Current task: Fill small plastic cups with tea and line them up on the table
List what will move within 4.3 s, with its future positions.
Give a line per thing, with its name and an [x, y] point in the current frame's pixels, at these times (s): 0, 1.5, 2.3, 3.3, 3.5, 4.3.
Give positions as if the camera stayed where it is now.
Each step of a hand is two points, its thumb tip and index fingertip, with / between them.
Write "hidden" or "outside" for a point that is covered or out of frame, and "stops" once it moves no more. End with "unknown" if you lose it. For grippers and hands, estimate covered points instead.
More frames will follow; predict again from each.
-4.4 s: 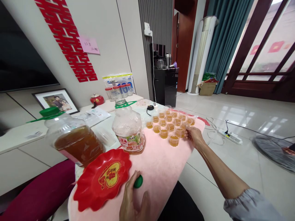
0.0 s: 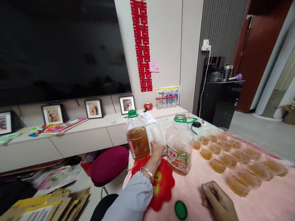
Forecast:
stack of clear plastic cups: [157, 136] [149, 168] [149, 148] [152, 147] stops
empty clear plastic cup: hidden hidden [125, 164] [115, 180] stops
left hand: [161, 140]/[159, 139] [156, 187]/[147, 168] [131, 164]/[126, 152] [117, 181]/[119, 172] [116, 183]/[118, 173] [120, 180]/[120, 174]
right hand: [203, 184]/[206, 200] [194, 189]/[196, 194] [158, 152]/[157, 151] unknown

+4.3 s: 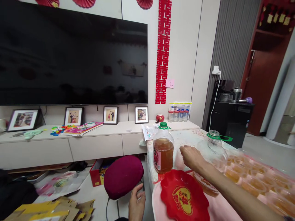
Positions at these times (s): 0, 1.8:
empty clear plastic cup: [140, 193] [184, 189]
left hand: [145, 192]/[142, 186] [205, 190]/[188, 167]
right hand: [180, 157]/[183, 153] [223, 187]/[221, 186]

